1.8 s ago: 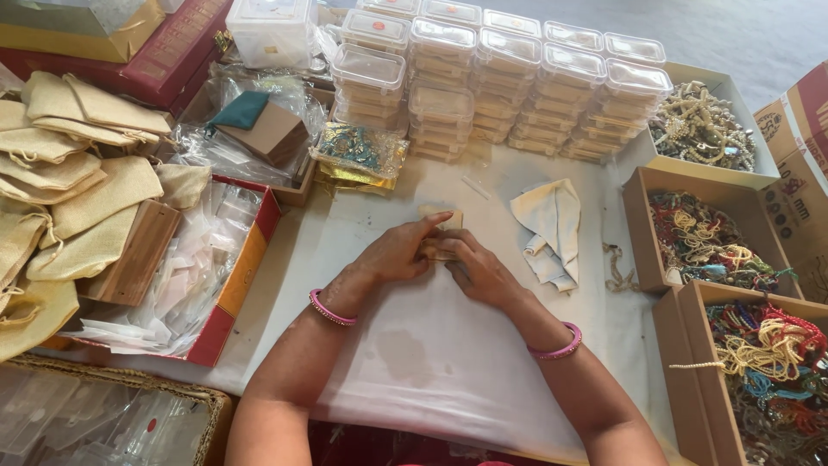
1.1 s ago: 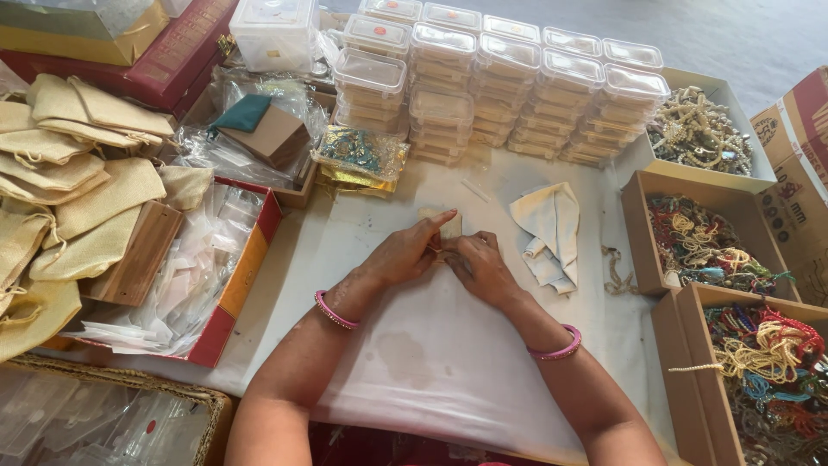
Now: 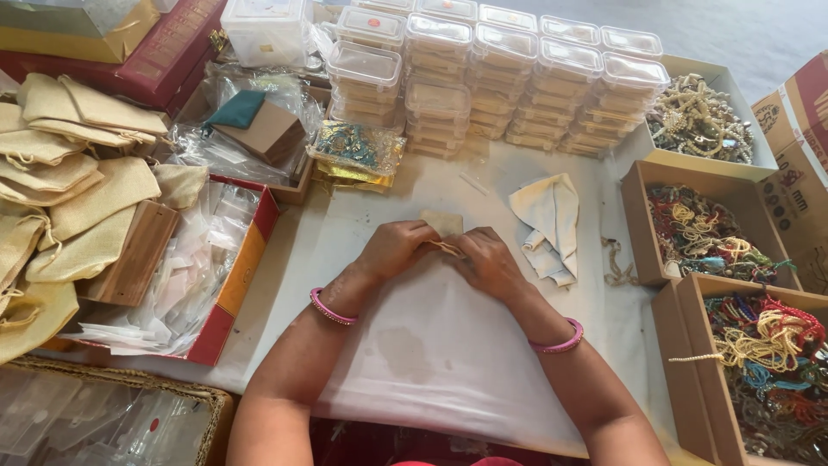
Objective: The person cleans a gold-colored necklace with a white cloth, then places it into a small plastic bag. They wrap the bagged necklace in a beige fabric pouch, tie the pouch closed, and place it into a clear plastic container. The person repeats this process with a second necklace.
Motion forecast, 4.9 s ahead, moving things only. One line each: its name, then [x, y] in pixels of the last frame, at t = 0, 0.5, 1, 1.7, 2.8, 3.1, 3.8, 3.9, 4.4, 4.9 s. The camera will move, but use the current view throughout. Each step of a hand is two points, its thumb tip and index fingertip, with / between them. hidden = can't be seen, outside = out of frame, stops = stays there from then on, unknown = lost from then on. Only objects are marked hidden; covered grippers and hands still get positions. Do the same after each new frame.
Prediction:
beige fabric pouch: [442, 233] [444, 249] [448, 244] [447, 233] [444, 231] [444, 234] [501, 201] [499, 202] [507, 194] [472, 210]
clear plastic container with red sticker: hidden hidden hidden hidden hidden outside [462, 232] [463, 229] [473, 237] [463, 243]
left hand: [439, 248]/[438, 239] [432, 244]/[430, 234] [444, 246]/[435, 228] [303, 247]/[304, 212] outside outside [451, 249]/[451, 216] [456, 253]/[452, 215] [467, 262]/[458, 201] [449, 260]/[451, 226]
right hand: [447, 261]/[449, 243] [453, 247]/[457, 223] [452, 252]/[456, 223] [455, 230]/[448, 223] [450, 234]/[445, 220] [451, 234]/[449, 222] [504, 219]/[497, 211] [497, 222]/[492, 211] [500, 213]/[498, 205] [456, 265]/[469, 218]

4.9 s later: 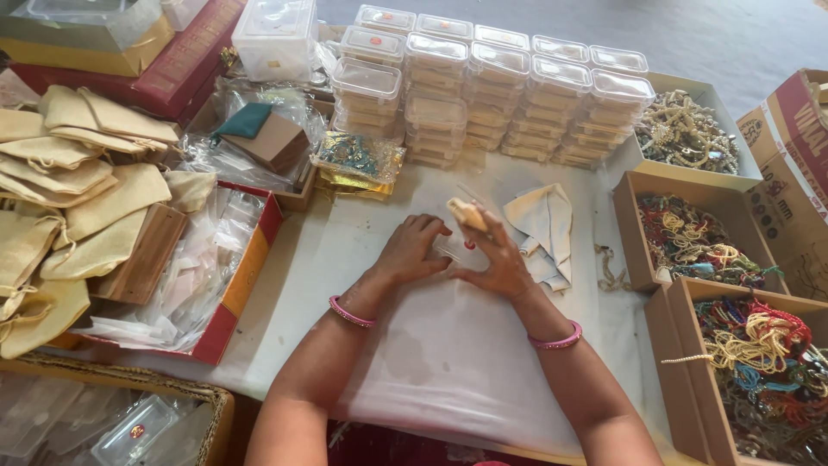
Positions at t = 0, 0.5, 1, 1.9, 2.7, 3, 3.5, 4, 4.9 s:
beige fabric pouch: [467, 215] [482, 209] [473, 214] [460, 227] [448, 242] [453, 245] [456, 245] [451, 243] [469, 176]
clear plastic container with red sticker: [459, 247] [447, 234] [432, 231] [447, 241] [452, 242] [455, 245] [459, 246] [452, 242] [466, 176]
left hand: [446, 265]/[448, 232] [453, 259]/[442, 220] [448, 237]/[435, 213] [462, 254]/[449, 220] [446, 267]/[434, 212] [456, 276]/[446, 249] [446, 248]/[426, 200] [444, 272]/[441, 241] [451, 258]/[438, 204]
right hand: [453, 269]/[465, 223] [456, 264]/[474, 217] [465, 247]/[469, 223] [464, 249]/[470, 236] [468, 250]/[462, 242] [466, 260]/[462, 255] [515, 221]/[506, 205] [472, 237]/[472, 228] [471, 202]/[486, 172]

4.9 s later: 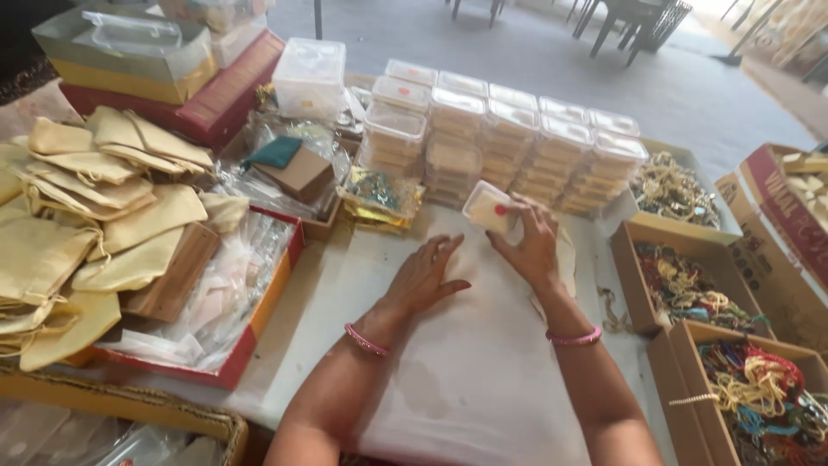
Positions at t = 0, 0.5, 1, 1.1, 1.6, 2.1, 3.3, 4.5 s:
beige fabric pouch: [490, 211] [454, 145] hidden hidden hidden hidden hidden hidden
clear plastic container with red sticker: [492, 210] [455, 142] [465, 146] stops
gold-colored necklace: [612, 311] [612, 311] [612, 311] [612, 311] [612, 311] [612, 311] [583, 297] [474, 283]
white cloth: [563, 259] [563, 259] [563, 259] [563, 259] [563, 259] [563, 259] [563, 259] [525, 280]
left hand: [468, 287]/[458, 236] [457, 281]/[456, 267] [458, 283]/[455, 273] [454, 281]/[454, 273] [451, 281]/[448, 272] [449, 278]/[446, 270] [461, 286]/[468, 265] [441, 292]/[437, 285]
right hand: [488, 236]/[504, 209] [457, 160]/[466, 135] [488, 242]/[486, 231] [501, 249]/[497, 239] [719, 299]/[738, 279] [649, 300]/[660, 291] [536, 279]/[531, 274] [509, 279]/[496, 254]

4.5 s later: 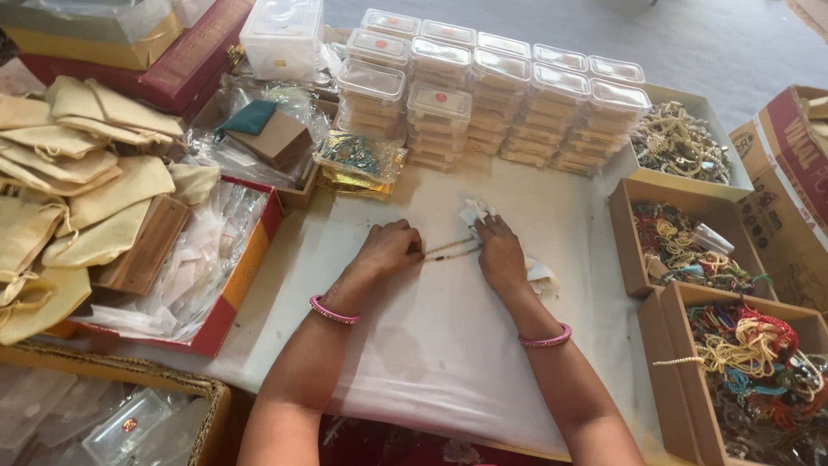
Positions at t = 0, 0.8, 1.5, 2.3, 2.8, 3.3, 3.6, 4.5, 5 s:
gold-colored necklace: [448, 250] [453, 242] [461, 246] [508, 242] [469, 250] [446, 252] [473, 249] [455, 249] [469, 246]
white cloth: [502, 246] [494, 238] [490, 231] [478, 245] [532, 242] [499, 246] [542, 242] [499, 232] [536, 248]
left hand: [420, 259]/[417, 252] [431, 246]/[431, 243] [431, 251]/[435, 247] [435, 256]/[431, 249] [431, 253]/[426, 250] [428, 250]/[426, 242] [432, 250]/[426, 244] [425, 245]/[425, 239] [417, 245]/[424, 240]
right hand: [491, 245]/[478, 221] [487, 241]/[472, 217] [471, 243]/[468, 217] [441, 261]/[447, 224] [495, 235]/[511, 214] [449, 256]/[462, 225] [512, 238]/[516, 212] [480, 248]/[473, 227] [519, 246]/[508, 225]

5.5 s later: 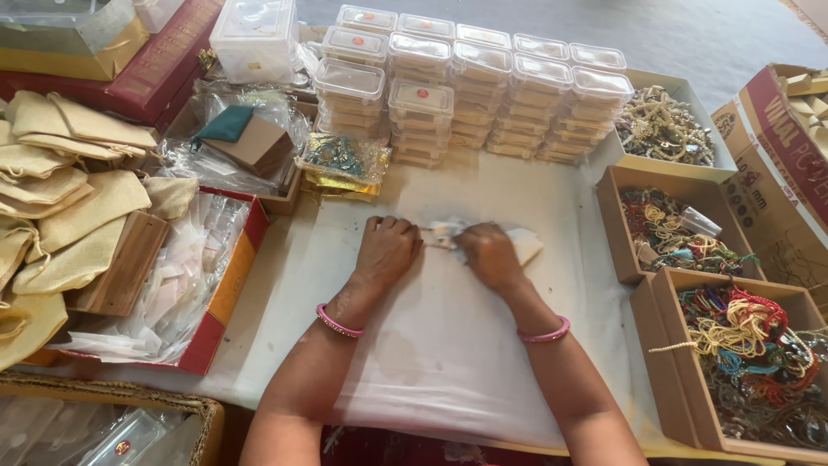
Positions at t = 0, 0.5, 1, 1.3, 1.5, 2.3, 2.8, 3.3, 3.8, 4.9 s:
gold-colored necklace: [437, 237] [452, 229] [452, 227] [443, 232] [429, 239] [441, 241] [433, 242] [447, 237] [431, 229] [441, 237]
white cloth: [485, 239] [501, 221] [521, 227] [482, 217] [472, 238] [494, 234] [472, 227] [529, 230] [499, 235] [492, 220]
left hand: [420, 242]/[412, 239] [422, 250]/[420, 231] [433, 261]/[428, 235] [431, 258]/[422, 238] [427, 248]/[406, 234] [428, 254]/[420, 254] [418, 246]/[411, 241] [399, 237]/[393, 232] [400, 231]/[397, 233] [402, 237]/[405, 236]
right hand: [467, 246]/[455, 239] [487, 228]/[476, 204] [485, 226]/[494, 206] [488, 231]/[473, 206] [460, 248]/[442, 236] [471, 244]/[462, 227] [470, 241]/[452, 217] [509, 230]/[503, 209] [478, 237]/[466, 230] [490, 234]/[471, 205]

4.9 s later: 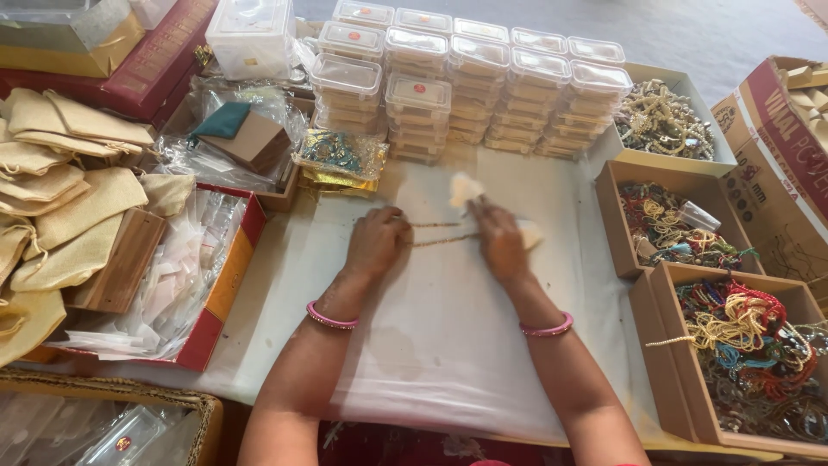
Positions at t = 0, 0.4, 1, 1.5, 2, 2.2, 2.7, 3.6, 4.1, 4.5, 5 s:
gold-colored necklace: [440, 233] [433, 229] [426, 240] [440, 231] [432, 238] [442, 242] [430, 251] [430, 257] [436, 258] [433, 252] [431, 240]
white cloth: [492, 216] [497, 228] [462, 228] [537, 227] stops
left hand: [401, 232]/[404, 231] [403, 233]/[401, 234] [412, 238]/[410, 231] [396, 233]/[399, 231] [426, 226]/[426, 228] [429, 230]/[425, 246] [427, 225]/[433, 230] [425, 218]/[444, 232] [436, 233]/[442, 249] [433, 228]/[434, 233] [429, 223]/[440, 225]
right hand: [489, 230]/[471, 201] [481, 235]/[462, 219] [468, 241]/[448, 219] [511, 229]/[505, 208] [442, 241]/[440, 230] [455, 227]/[454, 222] [431, 252]/[442, 250] [442, 244]/[445, 244] [449, 234]/[451, 234] [434, 251]/[436, 246] [433, 255]/[438, 243]

